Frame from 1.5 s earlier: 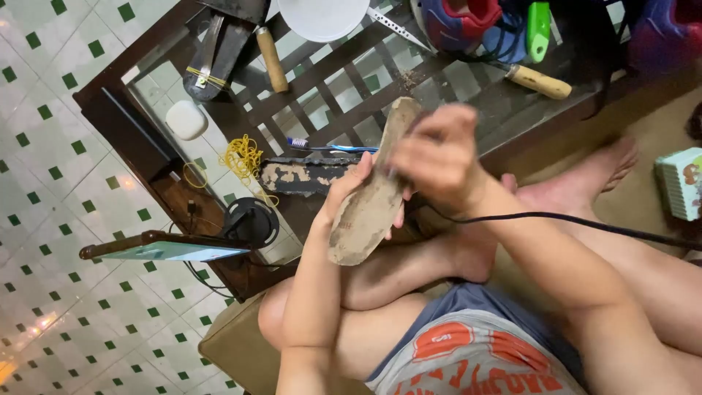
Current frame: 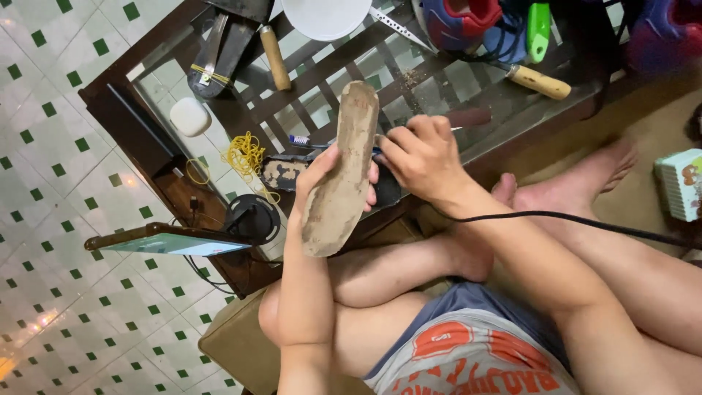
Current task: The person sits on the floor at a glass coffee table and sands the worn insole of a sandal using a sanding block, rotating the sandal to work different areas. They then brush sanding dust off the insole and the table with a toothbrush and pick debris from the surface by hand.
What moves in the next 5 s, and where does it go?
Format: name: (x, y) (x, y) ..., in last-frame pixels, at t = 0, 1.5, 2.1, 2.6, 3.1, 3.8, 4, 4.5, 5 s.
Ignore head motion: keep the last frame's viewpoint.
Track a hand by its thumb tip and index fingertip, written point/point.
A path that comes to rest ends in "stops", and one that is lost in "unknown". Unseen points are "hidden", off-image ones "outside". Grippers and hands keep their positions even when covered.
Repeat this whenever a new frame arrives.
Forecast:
tan worn insole: (347, 173) (364, 172) (367, 177) (367, 181) (360, 176) (349, 168) (359, 168) (357, 175) (338, 171)
blue and white toothbrush: (327, 146) (426, 155) (421, 153) (444, 135) (419, 205) (427, 174) (422, 174) (453, 125) (460, 130)
left hand: (334, 146)/(367, 151) (350, 153)/(383, 141) (359, 157)/(386, 137) (354, 162)/(387, 142) (348, 156)/(377, 141) (334, 148)/(360, 127) (344, 148)/(371, 129) (343, 157)/(372, 135) (322, 153)/(350, 131)
right hand: (376, 150)/(377, 136) (441, 163)/(446, 164) (437, 166)/(437, 162) (456, 154)/(456, 149) (439, 211)/(440, 206) (443, 184)/(449, 184) (438, 181)/(446, 184) (461, 146)/(467, 141) (479, 126)/(481, 112)

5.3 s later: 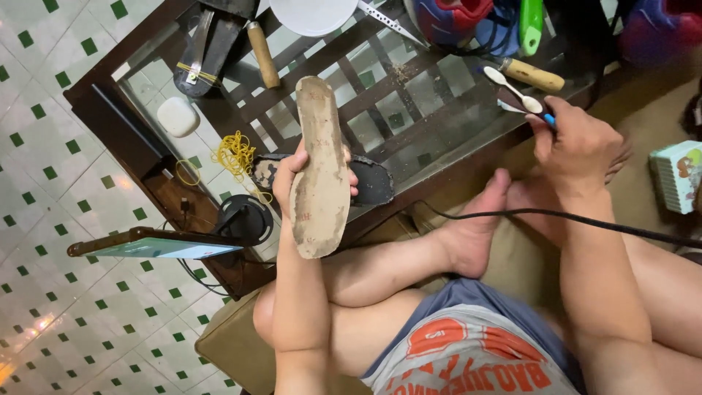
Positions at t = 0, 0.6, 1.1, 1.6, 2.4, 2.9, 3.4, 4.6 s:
tan worn insole: (322, 170) (321, 172) (327, 174) (327, 174) (323, 172) (320, 172) (316, 174) (305, 171)
dark red sandpaper piece: (513, 102) (530, 113) stops
blue and white toothbrush: (534, 106) (477, 157) (467, 137) (432, 123) (441, 130) (473, 134) (462, 144) (429, 123)
left hand: (304, 157)/(329, 126) (302, 154)/(330, 130) (306, 156)/(336, 138) (306, 154)/(336, 137) (305, 155)/(333, 133) (300, 156)/(330, 132) (296, 159)/(325, 137) (285, 159)/(311, 127)
right hand: (536, 115)/(549, 96) (469, 183)/(487, 158) (459, 170)/(474, 145) (437, 156)/(447, 128) (440, 167)/(448, 141) (468, 167)/(481, 149) (455, 174)/(465, 161) (459, 136)/(459, 143)

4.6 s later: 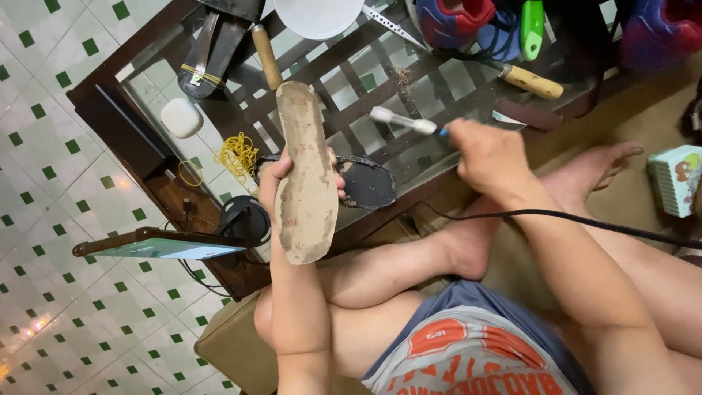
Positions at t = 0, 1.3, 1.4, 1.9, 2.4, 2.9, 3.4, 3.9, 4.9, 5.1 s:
tan worn insole: (307, 174) (310, 177) (310, 177) (314, 177) (358, 176) (363, 158) (345, 162) (356, 181) (372, 185) (360, 177)
dark red sandpaper piece: (526, 115) (526, 115) (526, 115) (526, 115) (526, 115) (526, 115) (526, 115) (526, 115) (511, 117) (513, 112)
blue and white toothbrush: (428, 128) (446, 127) (429, 154) (420, 142) (451, 127) (455, 141) (455, 136) (488, 95) (471, 79) (471, 79)
left hand: (287, 163)/(313, 132) (290, 165)/(314, 132) (291, 164)/(312, 130) (295, 163)/(315, 131) (370, 180)/(375, 126) (380, 170)/(387, 107) (353, 157)/(361, 105) (334, 141)/(378, 121) (368, 158)/(380, 145) (356, 137)/(381, 136)
right hand: (457, 141)/(457, 147) (472, 140)/(473, 148) (465, 155)/(465, 164) (449, 156)/(446, 157) (469, 138)/(472, 133) (479, 151)/(476, 149) (478, 152)/(479, 145) (511, 111)/(513, 102) (504, 123)/(515, 104) (515, 120)/(522, 100)

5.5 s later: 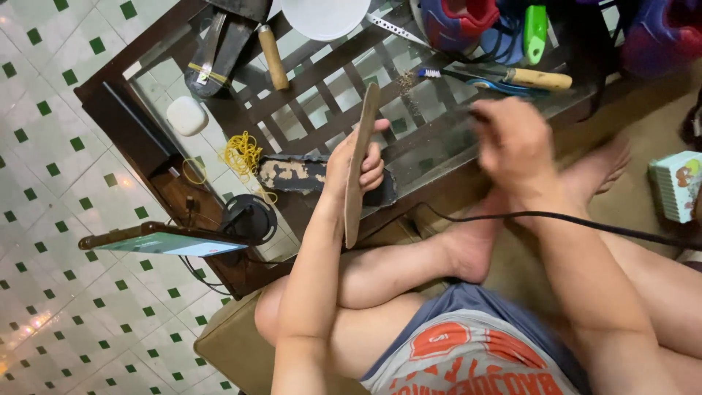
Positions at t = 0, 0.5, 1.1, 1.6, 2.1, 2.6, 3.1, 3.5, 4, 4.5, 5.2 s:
tan worn insole: (360, 166) (365, 174) (367, 179) (364, 179) (366, 176) (363, 180) (363, 180) (364, 183) stops
dark red sandpaper piece: (478, 118) (390, 115) (369, 164) (385, 104) (361, 175) (393, 117) (384, 135) (390, 129) (411, 102) (415, 95) (410, 116)
left hand: (355, 123)/(385, 121) (372, 134)/(389, 119) (369, 142)/(379, 147) (362, 137)/(367, 162) (365, 147)/(366, 169) (368, 149)/(364, 167) (371, 151)/(364, 168) (371, 143)/(371, 162) (370, 143)/(373, 163) (372, 145)/(376, 161) (376, 147)/(386, 150)
right hand: (482, 121)/(471, 114) (397, 116)/(382, 118) (376, 153)/(368, 152) (390, 121)/(382, 114) (355, 168)/(364, 160) (375, 142)/(372, 144) (366, 172)/(366, 159) (369, 167)/(369, 157) (390, 131)/(384, 130) (393, 122)/(388, 123) (402, 126)/(387, 130)

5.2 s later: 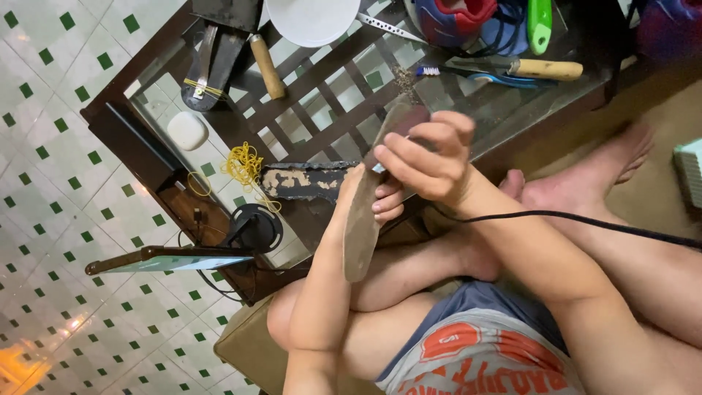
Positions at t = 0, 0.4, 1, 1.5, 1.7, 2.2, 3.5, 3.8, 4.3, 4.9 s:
dark red sandpaper piece: (401, 132) (400, 124) (427, 117) (430, 114) (429, 113) (424, 116) (401, 134) (401, 143) (408, 124) (395, 135)
left hand: (375, 155)/(385, 159) (371, 159)/(380, 167) (337, 143)/(381, 159) (337, 150)/(376, 162) (337, 150)/(375, 161) (349, 151)/(387, 165) (356, 159)/(395, 168) (359, 161)/(395, 166) (360, 165)/(394, 186) (359, 165)/(391, 185)
right hand: (395, 141)/(381, 143) (394, 137)/(382, 136) (433, 107)/(422, 106) (437, 105)/(425, 105) (437, 104)/(424, 104) (430, 112)/(417, 111) (390, 160)/(388, 148) (393, 169)/(390, 154) (386, 132)/(391, 131) (376, 163)/(378, 150)

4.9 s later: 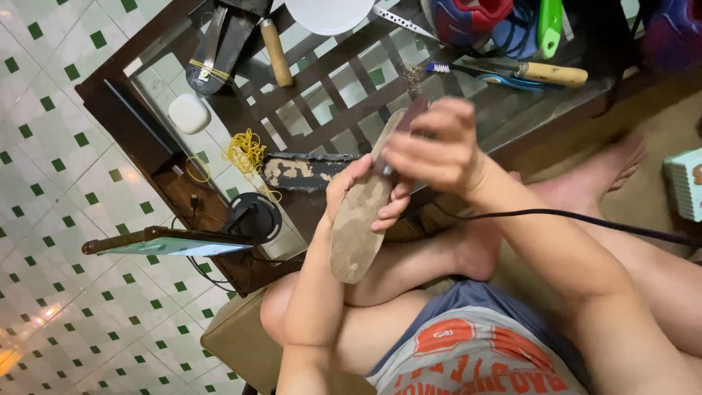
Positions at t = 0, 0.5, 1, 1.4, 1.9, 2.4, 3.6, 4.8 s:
tan worn insole: (366, 197) (369, 196) (369, 198) (371, 196) (371, 199) (372, 197) (373, 200) (392, 186)
dark red sandpaper piece: (406, 127) (416, 123) (412, 122) (440, 128) (436, 116) (430, 111) (425, 113) (456, 98)
left hand: (365, 158)/(397, 179) (367, 151)/(401, 168) (365, 152)/(399, 172) (361, 151)/(400, 172) (363, 149)/(401, 169) (365, 154)/(406, 162) (369, 158)/(405, 171) (375, 154)/(395, 140)
right hand: (385, 155)/(387, 142) (411, 151)/(401, 139) (394, 161)/(393, 140) (430, 138)/(420, 141) (415, 136)/(412, 138) (418, 121)/(413, 127) (404, 149)/(404, 129) (461, 94)/(446, 89)

